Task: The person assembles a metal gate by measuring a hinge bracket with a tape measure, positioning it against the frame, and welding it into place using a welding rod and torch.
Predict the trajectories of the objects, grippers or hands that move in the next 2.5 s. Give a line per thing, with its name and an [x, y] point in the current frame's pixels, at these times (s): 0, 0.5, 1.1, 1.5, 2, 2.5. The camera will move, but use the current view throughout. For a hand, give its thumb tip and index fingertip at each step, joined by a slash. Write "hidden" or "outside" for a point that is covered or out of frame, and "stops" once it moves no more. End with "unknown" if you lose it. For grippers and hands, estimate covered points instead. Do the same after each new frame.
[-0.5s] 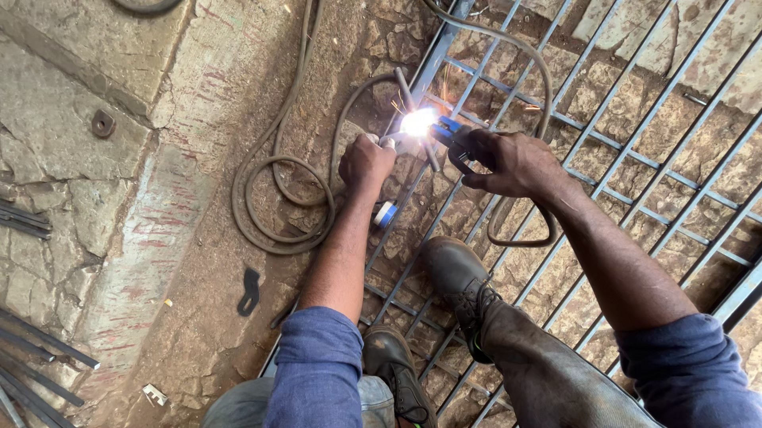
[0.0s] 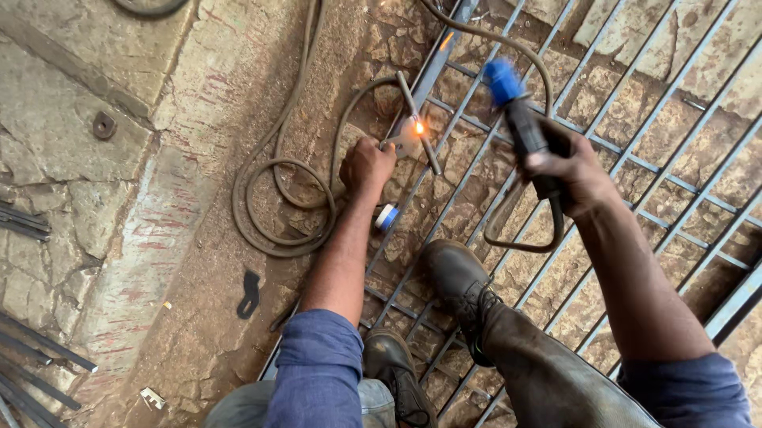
blue and black welding electrode holder: [520, 121] [570, 96] [524, 73] [518, 79] stops
flat metal hinge bracket with rod: [408, 136] [406, 134] [403, 144] [388, 146] [435, 128] [714, 302]
left hand: [391, 146]/[377, 147] [385, 151]/[371, 150] [381, 163]/[380, 161] [365, 162]/[365, 163] [426, 184]/[430, 182] [463, 292]/[455, 285]
right hand: [524, 165]/[523, 119] [527, 121]/[575, 93] [483, 105]/[525, 78] [488, 108]/[531, 80] [441, 177]/[419, 185] [689, 323]/[683, 313]

